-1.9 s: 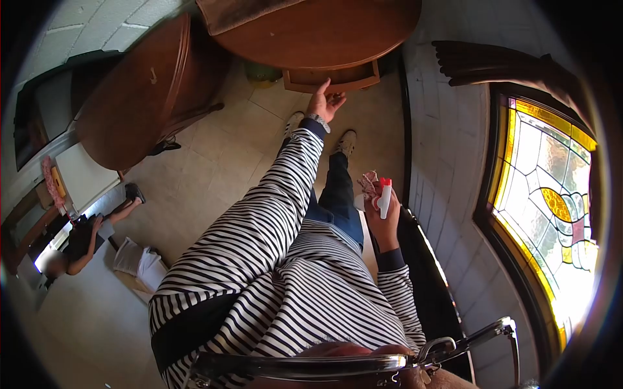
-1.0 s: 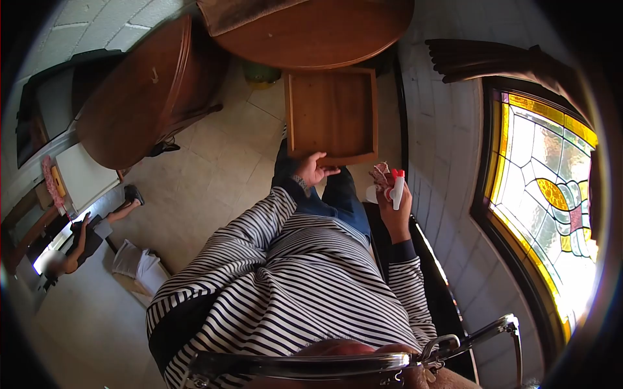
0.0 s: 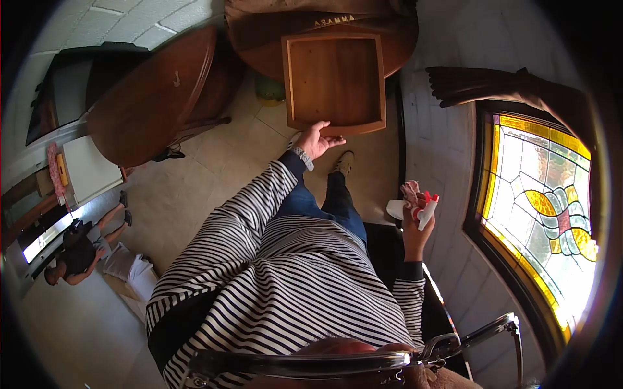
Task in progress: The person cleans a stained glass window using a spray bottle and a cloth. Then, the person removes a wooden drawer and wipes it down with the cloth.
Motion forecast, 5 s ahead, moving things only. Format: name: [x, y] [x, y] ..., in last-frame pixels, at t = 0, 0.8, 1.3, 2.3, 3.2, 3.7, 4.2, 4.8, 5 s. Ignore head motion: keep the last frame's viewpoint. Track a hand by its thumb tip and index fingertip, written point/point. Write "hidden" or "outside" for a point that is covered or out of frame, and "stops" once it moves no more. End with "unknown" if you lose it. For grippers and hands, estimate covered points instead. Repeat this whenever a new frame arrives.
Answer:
wooden drawer: [334, 82] [335, 68] [336, 59] stops
white spray bottle with red nozzle: [412, 210] [395, 200] [401, 192] [320, 113] [311, 107] [310, 107] [289, 114] [288, 116] [282, 113]
pink patterned cloth: [411, 192] [391, 180] [395, 172] hidden [408, 111] [409, 107] [391, 96] [391, 99] [376, 68]
left hand: [327, 122]/[331, 125] [331, 102]/[335, 107] [342, 104]/[332, 110] [342, 114]/[331, 87] [333, 82]/[320, 82] [329, 78]/[319, 82] [306, 94]/[300, 95] [302, 97]/[296, 96] [295, 93]/[288, 90]
right hand: [409, 204]/[415, 197] [390, 196]/[395, 185] [395, 188]/[399, 174] [320, 132]/[319, 110] [409, 108]/[409, 107] [409, 103]/[409, 102] [386, 89]/[388, 92] [387, 98]/[388, 95] [370, 82]/[367, 71]

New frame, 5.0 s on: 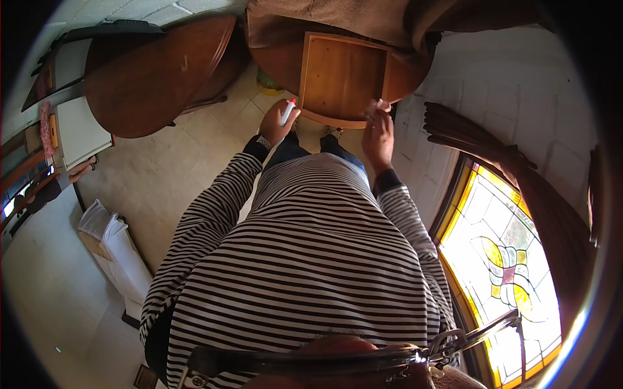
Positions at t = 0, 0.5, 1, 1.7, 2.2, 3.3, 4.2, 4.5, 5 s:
white spray bottle with red nozzle: [282, 124] [230, 69] [182, 49] [193, 43] [270, 48] stops
pink patterned cloth: [378, 109] [348, 101] [349, 102] [330, 78] [360, 91] [305, 32] [314, 47] [369, 55] [369, 54]
left hand: [299, 111]/[293, 106] [218, 51]/[208, 53] [174, 29]/[161, 36] [193, 33]/[189, 34] [278, 48]/[272, 40] [305, 89]/[300, 73] [306, 90]/[300, 67] stops
right hand: [369, 121]/[368, 110] [334, 125]/[336, 106] [333, 125]/[335, 106] [324, 97]/[319, 75] [342, 101]/[348, 81] [299, 46]/[302, 30] [303, 57]/[313, 42] [341, 58]/[357, 45] [359, 56]/[367, 50]

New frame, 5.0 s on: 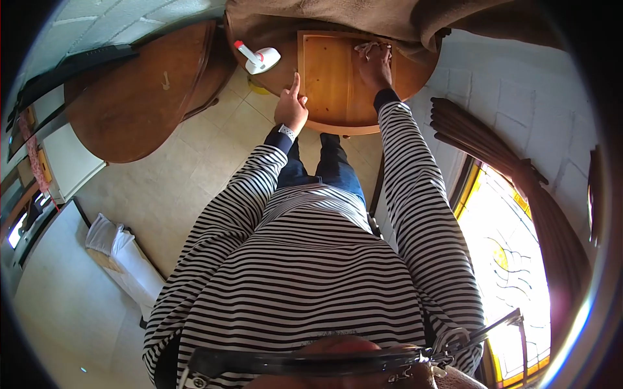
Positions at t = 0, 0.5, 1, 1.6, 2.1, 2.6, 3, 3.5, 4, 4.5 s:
pink patterned cloth: [372, 51] [323, 47] [368, 52] [375, 73] [325, 58] [324, 77] [371, 78] [376, 88] [349, 90] [321, 95]
right hand: [361, 53]/[369, 46] [308, 62]/[307, 44] [360, 60]/[354, 46] [370, 81]/[376, 63] [322, 78]/[314, 55] [319, 98]/[309, 80] [366, 95]/[363, 70] [372, 107]/[374, 80] [340, 110]/[339, 86] [314, 117]/[308, 97]

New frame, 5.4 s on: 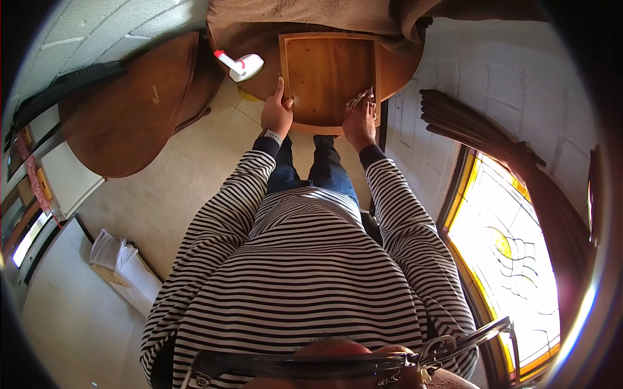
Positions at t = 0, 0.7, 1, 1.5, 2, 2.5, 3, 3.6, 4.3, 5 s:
pink patterned cloth: [363, 100] [318, 122] [300, 120] [363, 115] [373, 116] [374, 42] [298, 31] [295, 43] [299, 116] [386, 114]
left hand: [290, 100]/[281, 77] [288, 100]/[281, 77] [290, 102]/[280, 78] [289, 100]/[282, 77] [290, 100]/[281, 78] [289, 100]/[281, 78] [290, 101]/[281, 79] [275, 118]/[294, 122] [270, 111]/[295, 120] [271, 108]/[291, 121]
right hand: [349, 107]/[366, 91] [313, 122]/[319, 123] [295, 122]/[296, 123] [353, 125]/[356, 123] [375, 126]/[374, 107] [368, 47]/[366, 33] [291, 45]/[278, 36] [290, 62]/[276, 47] [297, 138]/[286, 123] [384, 130]/[380, 110]

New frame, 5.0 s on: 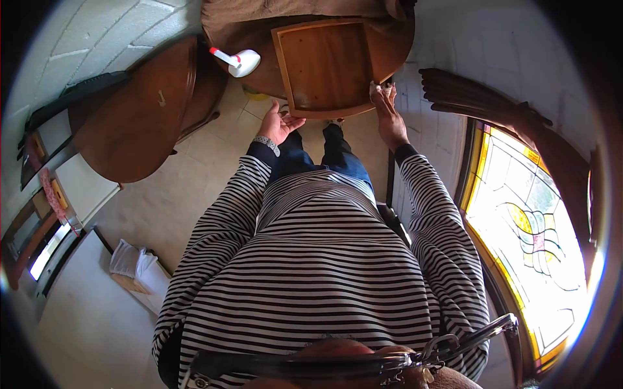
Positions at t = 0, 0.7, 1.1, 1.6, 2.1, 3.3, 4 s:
wooden drawer: [326, 67] [330, 67] [328, 66] [332, 68] [376, 57] [352, 99] [337, 81]
pink patterned cloth: [384, 92] [378, 118] [390, 116] [390, 147] [384, 133] hidden hidden
left hand: [272, 100]/[294, 111] [353, 113]/[350, 102] [369, 107]/[369, 98] [376, 107]/[373, 99] [399, 117]/[382, 105] [308, 145]/[306, 130] [302, 125]/[299, 113]
right hand: [384, 109]/[377, 89] [389, 121]/[385, 118] [400, 117]/[397, 115] [401, 148]/[396, 143] [393, 131]/[388, 125] [391, 94]/[385, 98] [372, 69]/[375, 76]

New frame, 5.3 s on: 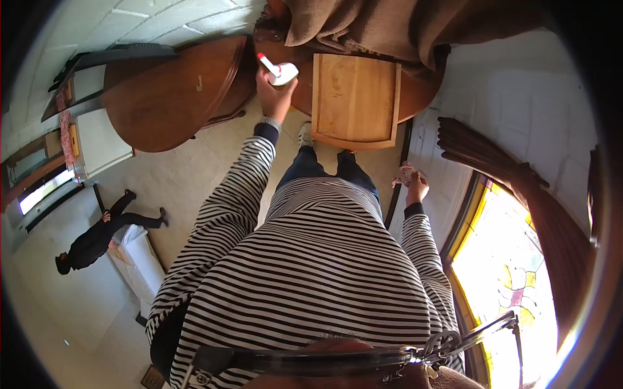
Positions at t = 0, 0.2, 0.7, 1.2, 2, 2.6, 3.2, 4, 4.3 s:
white spray bottle with red nozzle: [281, 73] [281, 70] [290, 109] [298, 133] [293, 123] [278, 61] [275, 66] [303, 73] [303, 73]
pink patterned cloth: [405, 176] [398, 182] [390, 188] [386, 189] [387, 191] [388, 193] [388, 191] [390, 193] [390, 184]
left hand: [297, 80]/[268, 67] [289, 65]/[264, 52] [313, 92]/[313, 89] [328, 122]/[323, 112] [316, 108]/[306, 97] [279, 46]/[262, 38] [278, 58]/[271, 58] [170, 110]/[211, 67] unknown
right hand: [417, 170]/[413, 173] [410, 177]/[407, 181] [404, 184]/[400, 188] [399, 184]/[396, 188] [399, 186]/[396, 190] [399, 187]/[397, 192] [399, 184]/[397, 189] [399, 187]/[398, 191] [399, 177]/[398, 181]

